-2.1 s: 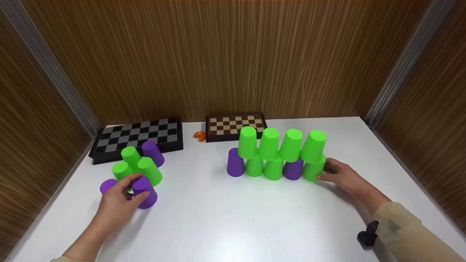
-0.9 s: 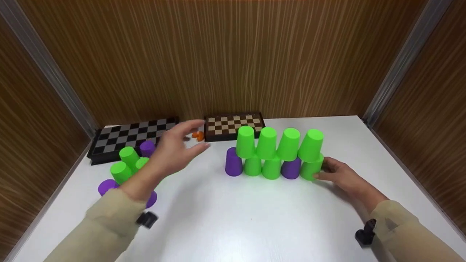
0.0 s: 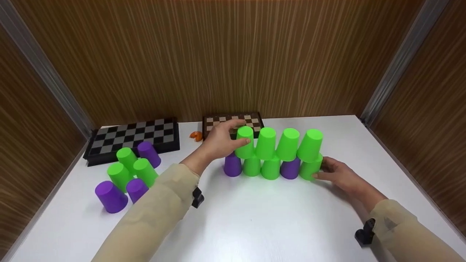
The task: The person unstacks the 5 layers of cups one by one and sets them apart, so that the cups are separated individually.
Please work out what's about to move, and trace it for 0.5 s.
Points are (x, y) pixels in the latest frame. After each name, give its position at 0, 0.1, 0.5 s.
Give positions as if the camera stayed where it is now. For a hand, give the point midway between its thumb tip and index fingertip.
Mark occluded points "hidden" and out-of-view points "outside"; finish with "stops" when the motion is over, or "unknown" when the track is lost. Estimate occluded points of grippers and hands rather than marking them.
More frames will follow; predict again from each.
green plastic cup: hidden (245, 142) (235, 138)

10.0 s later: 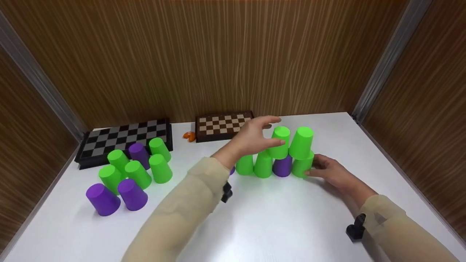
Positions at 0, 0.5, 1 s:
green plastic cup: (280, 143) (278, 144) (243, 140)

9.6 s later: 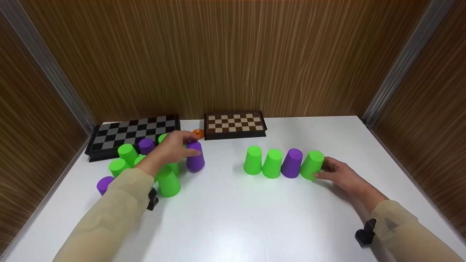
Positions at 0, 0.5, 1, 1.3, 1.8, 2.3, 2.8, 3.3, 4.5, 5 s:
green plastic cup: (253, 160) (253, 160) (253, 160) (253, 160) (253, 160) (253, 162) (243, 165) (208, 161) (190, 177) hidden
left hand: (204, 144) (198, 145) (196, 145) (204, 139) (247, 144) (262, 151) (254, 153) (220, 150) (208, 152) (261, 147)

